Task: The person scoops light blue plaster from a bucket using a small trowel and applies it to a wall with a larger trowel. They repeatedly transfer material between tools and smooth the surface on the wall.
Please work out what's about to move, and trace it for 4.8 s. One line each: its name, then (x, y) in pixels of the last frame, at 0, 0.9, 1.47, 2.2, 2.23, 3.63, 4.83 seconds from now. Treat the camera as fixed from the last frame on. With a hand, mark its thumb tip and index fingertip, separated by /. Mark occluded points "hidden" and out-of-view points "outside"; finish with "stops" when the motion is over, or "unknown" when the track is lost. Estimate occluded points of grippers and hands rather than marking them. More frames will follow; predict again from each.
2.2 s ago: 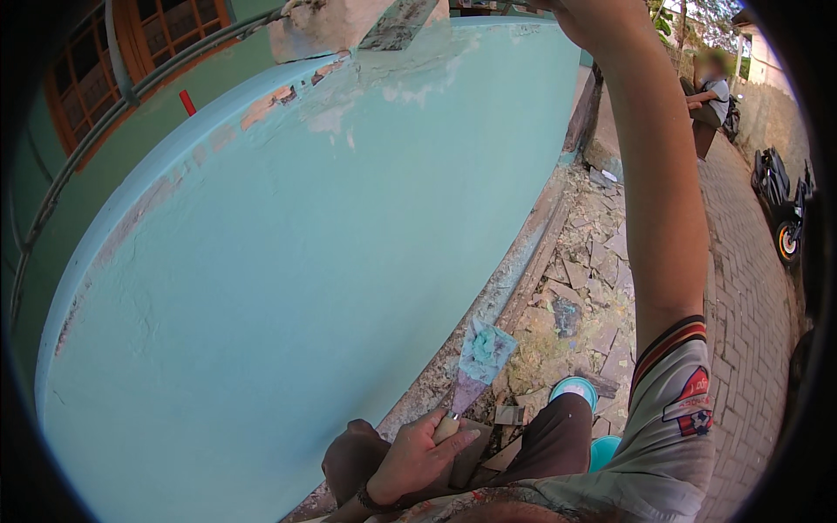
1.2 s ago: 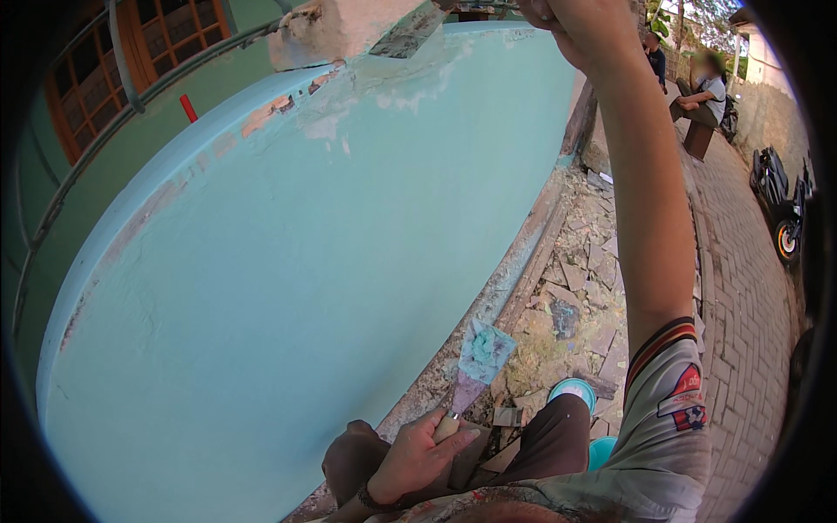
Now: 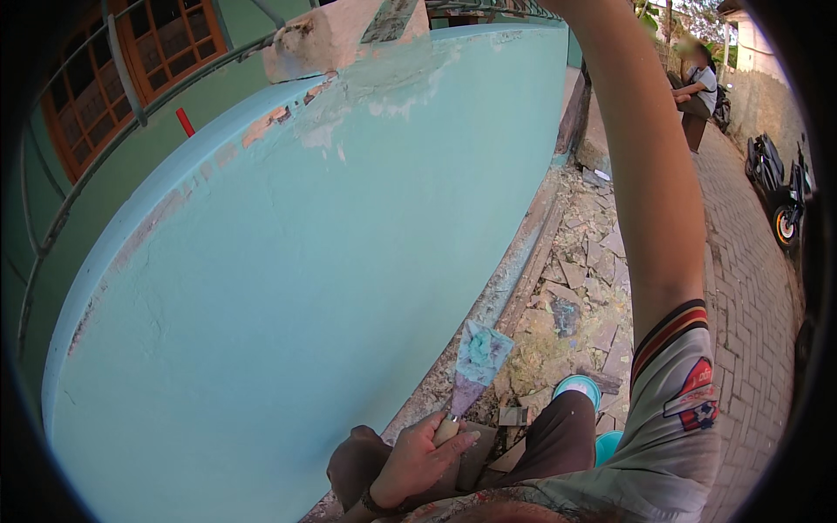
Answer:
wide putty knife with pale wooden handle: (471, 379) (472, 379) (464, 377) (485, 392) (487, 395) (510, 437) (490, 416)
narrow putty knife with stained, holed handle: (398, 13) (446, 20) (596, 328) (576, 401) (577, 407) (606, 440) (597, 408)
left hand: (472, 434)/(461, 433) (475, 432)/(463, 429) (464, 431)/(461, 424) (462, 432)/(464, 422) (463, 433)/(466, 423) (464, 471)/(474, 456) (450, 448)/(459, 440)
right hand: outside outside (642, 346)/(624, 321) (603, 432)/(608, 399) (604, 439)/(610, 405) (618, 466)/(629, 460) (616, 449)/(622, 432)

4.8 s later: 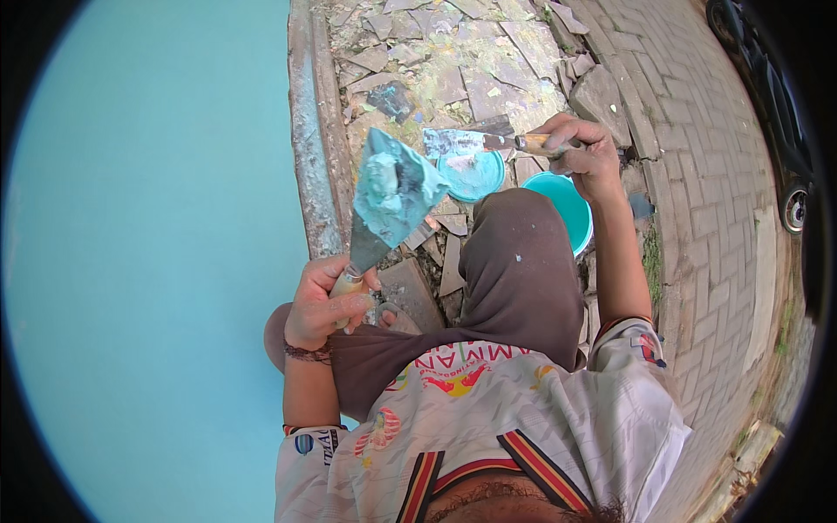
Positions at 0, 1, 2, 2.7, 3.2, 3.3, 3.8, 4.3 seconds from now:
wide putty knife with pale wooden handle: (377, 228) (290, 213) (426, 95) hidden hidden hidden hidden hidden
narrow putty knife with stained, holed handle: (500, 141) (543, 224) (555, 49) hidden hidden hidden hidden hidden
left hand: (363, 296)/(372, 280) (301, 261)/(312, 254) (411, 149)/(418, 155) unknown
right hand: (562, 172)/(553, 149) (556, 221)/(554, 220) (628, 77)/(619, 44) unknown

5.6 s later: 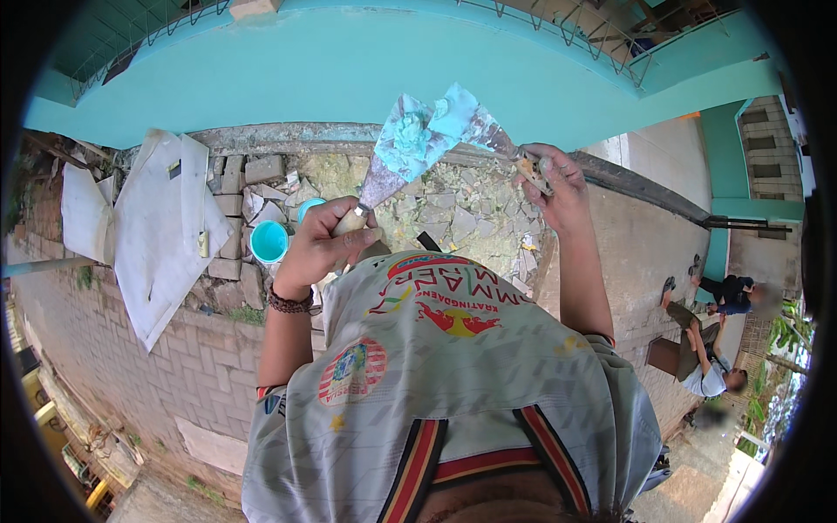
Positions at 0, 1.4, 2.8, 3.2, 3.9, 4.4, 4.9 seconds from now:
wide putty knife with pale wooden handle: (385, 175) (392, 75) (285, 117) (308, 115) (343, 120) (328, 114) (325, 110)
narrow putty knife with stained, holed handle: (502, 145) (536, 33) (368, 65) (393, 69) (391, 98) (392, 66) (385, 29)
left hand: (375, 238)/(371, 235) (387, 115)/(385, 111) (275, 154)/(268, 148) (305, 146)/(299, 150) (352, 136)/(353, 134) (341, 123)/(341, 124) (340, 120)/(340, 120)
right hand: (538, 167)/(525, 150) (564, 49)/(557, 37) (388, 55)/(383, 56) (416, 61)/(411, 63) (404, 108)/(390, 105) (397, 81)/(391, 67) (381, 45)/(388, 36)

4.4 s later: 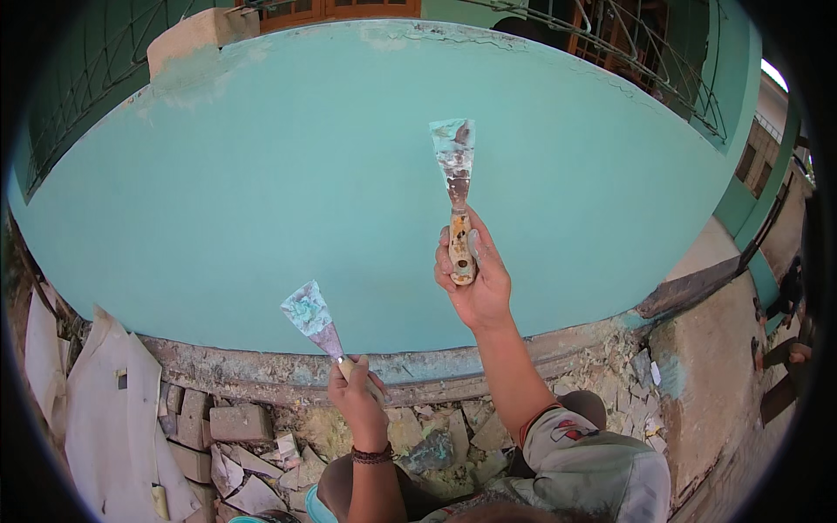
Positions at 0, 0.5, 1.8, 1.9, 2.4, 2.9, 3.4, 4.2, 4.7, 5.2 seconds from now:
wide putty knife with pale wooden handle: (327, 339) (318, 331) (329, 327) (328, 327) (330, 327) (333, 328) (347, 325) (351, 325) stops
narrow putty knife with stained, holed handle: (458, 196) (435, 94) (425, 97) (421, 116) (485, 53) (521, 50) (509, 45) (523, 34) (440, 19) (445, 9)
left hand: (358, 359)/(358, 360) (354, 350)/(354, 350) (362, 347)/(361, 346) (361, 346)/(360, 346) (364, 347)/(362, 347) (371, 349)/(368, 347) (379, 346)/(378, 345) (382, 344)/(381, 344) (395, 343)/(393, 343) (393, 342)/(390, 343)
right hand: (479, 229)/(455, 202) (425, 146)/(446, 106) (412, 152)/(436, 110) (413, 169)/(434, 126) (526, 90)/(508, 56) (570, 78)/(535, 48) (563, 78)/(523, 45) (578, 58)/(545, 31) outside unknown

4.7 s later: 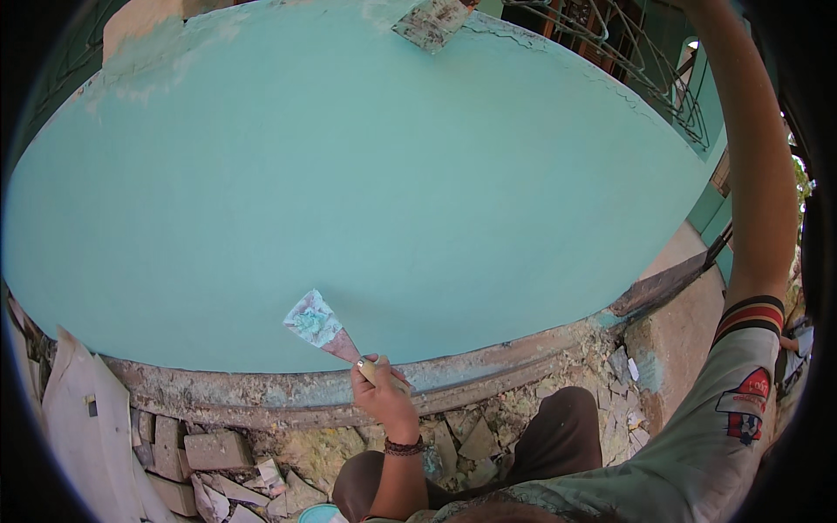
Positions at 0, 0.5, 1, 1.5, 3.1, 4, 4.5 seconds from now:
narrow putty knife with stained, holed handle: (450, 12) (456, 2) outside outside outside outside (475, 1)

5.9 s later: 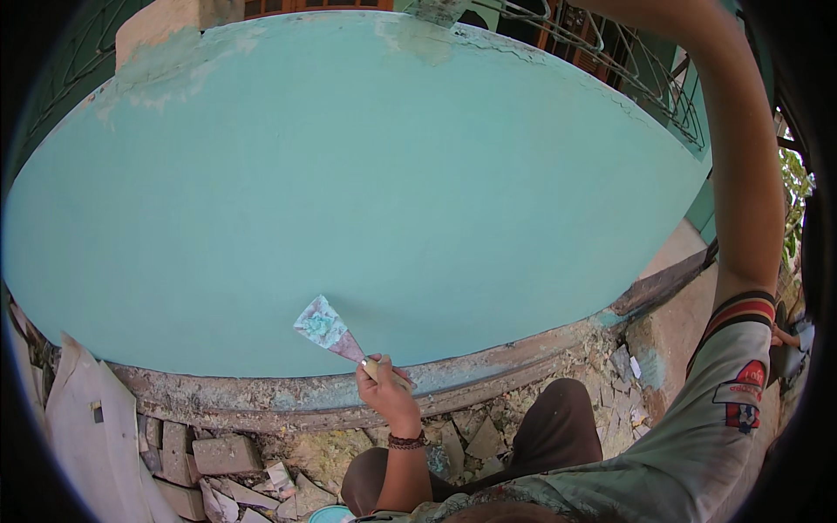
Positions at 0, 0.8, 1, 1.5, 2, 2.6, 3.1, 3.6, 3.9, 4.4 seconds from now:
wide putty knife with pale wooden handle: (345, 345) (379, 349) (396, 347) (431, 336) (477, 347) (506, 366) (494, 358) (484, 347) (481, 348) (484, 360)
narrow putty knife with stained, holed handle: (442, 8) (505, 275) (507, 273) (545, 55) (535, 245) (555, 277) (584, 257) (566, 334) (557, 343) (564, 345)
left hand: (382, 359)/(379, 359) (418, 373)/(412, 369) (435, 373)/(429, 369) (465, 364)/(459, 360) (482, 388)/(477, 385) (499, 406)/(495, 397) (492, 395)/(487, 393) (486, 382)/(483, 378) stops
right hand: outside (537, 313)/(531, 317) (546, 293)/(561, 266) (611, 48)/(608, 12) (557, 196)/(535, 189) (572, 233)/(559, 235) (625, 240)/(614, 226) (588, 393)/(611, 374) (582, 400)/(600, 383) (585, 414)/(605, 398)

